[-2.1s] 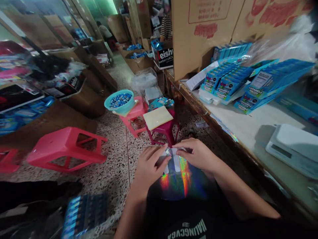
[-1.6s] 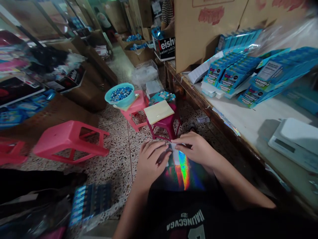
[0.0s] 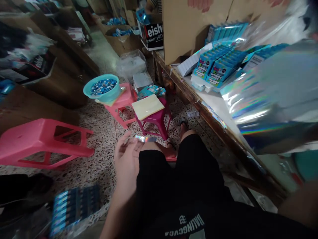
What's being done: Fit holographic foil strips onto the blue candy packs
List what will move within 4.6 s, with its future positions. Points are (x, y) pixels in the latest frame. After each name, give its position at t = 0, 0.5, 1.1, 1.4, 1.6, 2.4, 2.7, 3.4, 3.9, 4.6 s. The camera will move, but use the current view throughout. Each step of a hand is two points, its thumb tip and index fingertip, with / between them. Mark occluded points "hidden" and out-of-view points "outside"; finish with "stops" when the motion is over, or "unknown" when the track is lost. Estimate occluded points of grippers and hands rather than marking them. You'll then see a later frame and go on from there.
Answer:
large holographic foil sheet: (240, 139) (292, 123) (263, 121) stops
holographic foil strip: (145, 139) (150, 139) (174, 141) (204, 125) (217, 119) (216, 124) (234, 98) (275, 40) (289, 34) (272, 57)
left hand: (137, 139)/(130, 133) (138, 144)/(134, 132) (169, 138)/(162, 132) (209, 121)/(195, 117) (231, 110)/(213, 108) (224, 120)/(224, 109) (223, 117)/(219, 114) (293, 26)/(280, 36) (307, 8)/(283, 30) (282, 41)/(268, 51)

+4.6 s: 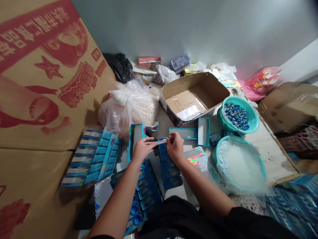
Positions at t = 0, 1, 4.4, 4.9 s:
large holographic foil sheet: (197, 163) (199, 169) (193, 182) (198, 198)
left hand: (160, 142)/(154, 139) (158, 138)/(156, 140) (159, 212)/(157, 197) (166, 184)/(160, 171)
right hand: (168, 139)/(169, 135) (213, 182)/(213, 178) (213, 190)/(213, 191) (222, 215)/(216, 205)

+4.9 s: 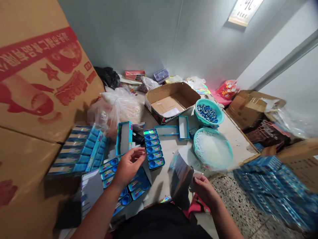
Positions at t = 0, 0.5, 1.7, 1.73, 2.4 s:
large holographic foil sheet: (180, 178) (176, 166) stops
holographic foil strip: hidden (146, 144) (148, 144) (149, 142) (146, 131)
left hand: (147, 154)/(144, 150) (157, 150)/(146, 141) (149, 146)/(147, 149) (148, 145)/(147, 148) (137, 131)/(140, 136)
right hand: (194, 178)/(192, 176) (192, 173)/(192, 174) (155, 138)/(154, 141) (154, 137)/(154, 140) (148, 133)/(150, 134)

